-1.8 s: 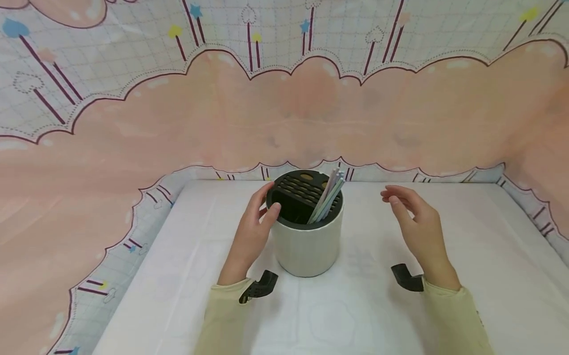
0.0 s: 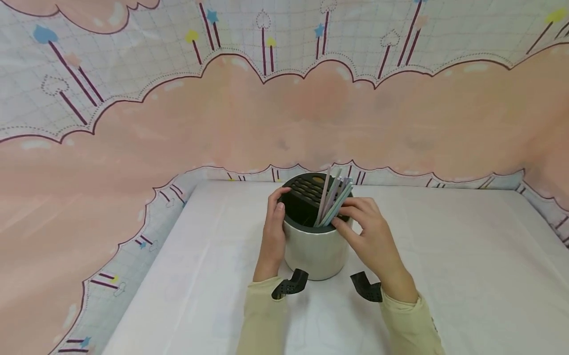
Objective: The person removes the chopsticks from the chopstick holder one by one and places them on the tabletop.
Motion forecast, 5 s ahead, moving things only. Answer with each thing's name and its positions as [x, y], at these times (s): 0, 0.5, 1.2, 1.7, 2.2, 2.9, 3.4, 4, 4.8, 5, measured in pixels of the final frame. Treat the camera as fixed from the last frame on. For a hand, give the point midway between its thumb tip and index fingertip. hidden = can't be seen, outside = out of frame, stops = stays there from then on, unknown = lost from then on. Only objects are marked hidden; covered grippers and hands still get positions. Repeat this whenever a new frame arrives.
light blue chopstick: [338, 205] [339, 207] [360, 201] [430, 192] [457, 185] [405, 213] [403, 230] [404, 243] [403, 248] [403, 249]
right hand: [328, 219] [332, 214] [337, 211] [397, 195] [427, 189] [396, 206] [397, 221] [396, 233] [394, 239] [393, 234]

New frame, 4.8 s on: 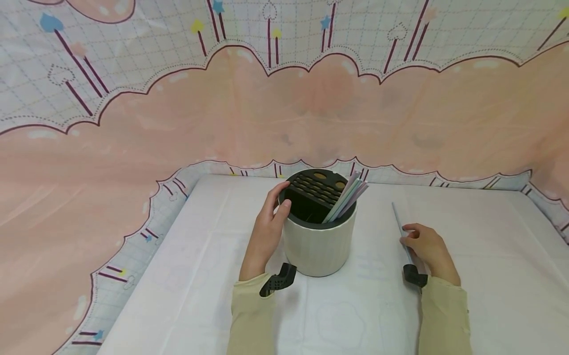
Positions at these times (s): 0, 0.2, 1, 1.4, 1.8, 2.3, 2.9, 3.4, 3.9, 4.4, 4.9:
lavender chopstick: hidden hidden hidden hidden [350, 201] [350, 201] [345, 198] [353, 196] [373, 196] [432, 195] [466, 196]
right hand: [396, 234] [394, 230] [383, 194] [372, 191] [360, 194] [334, 212] [329, 211] [336, 205] [355, 201] [418, 191] [461, 189]

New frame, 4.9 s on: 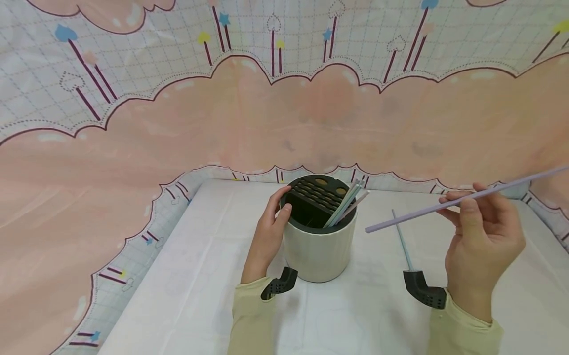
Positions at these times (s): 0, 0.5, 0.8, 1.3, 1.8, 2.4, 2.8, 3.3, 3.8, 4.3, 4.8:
lavender chopstick: [467, 198] [431, 204] [416, 207] [405, 220] [402, 236] [403, 250] [399, 250] stops
right hand: [461, 192] [426, 196] [409, 197] [398, 205] [393, 220] [392, 233] [389, 237] [390, 236] [386, 215] [362, 198] [356, 203]

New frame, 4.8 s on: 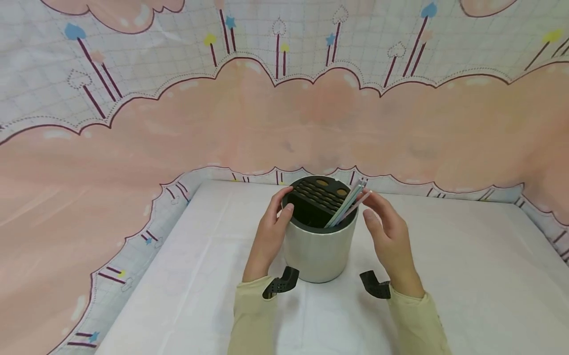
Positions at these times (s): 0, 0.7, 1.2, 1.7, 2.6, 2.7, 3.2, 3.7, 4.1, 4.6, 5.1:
pink chopstick: [355, 206] [352, 204] [357, 200] [359, 200] [428, 193] [432, 192] [442, 191] [415, 198] [386, 215] [383, 227] [385, 228]
right hand: [358, 202] [335, 218] [339, 212] [340, 212] [412, 191] [417, 190] [434, 187] [411, 190] [384, 197] [377, 207] [380, 212]

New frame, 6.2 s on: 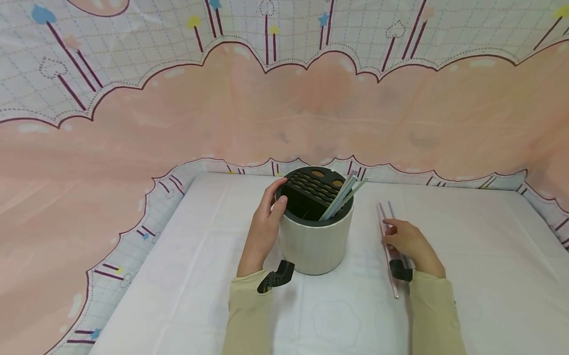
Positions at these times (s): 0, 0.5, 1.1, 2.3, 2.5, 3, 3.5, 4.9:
pale green chopstick: [349, 197] [349, 197] [349, 197] [349, 197] [349, 197] [350, 195] [347, 198] [378, 197]
right hand: [376, 230] [377, 231] [374, 219] [350, 194] [345, 195] [330, 205] [327, 211] [358, 200]

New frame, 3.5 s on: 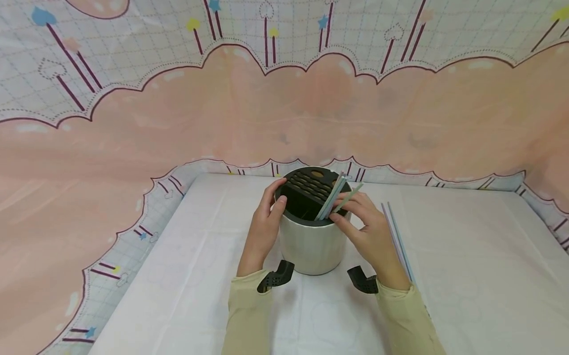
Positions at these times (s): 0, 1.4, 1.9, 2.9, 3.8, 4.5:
pale green chopstick: [347, 199] [374, 197] [408, 189] [458, 184] [413, 193] [418, 199]
right hand: [326, 212] [358, 201] [387, 189] [443, 182] [404, 187] [411, 188]

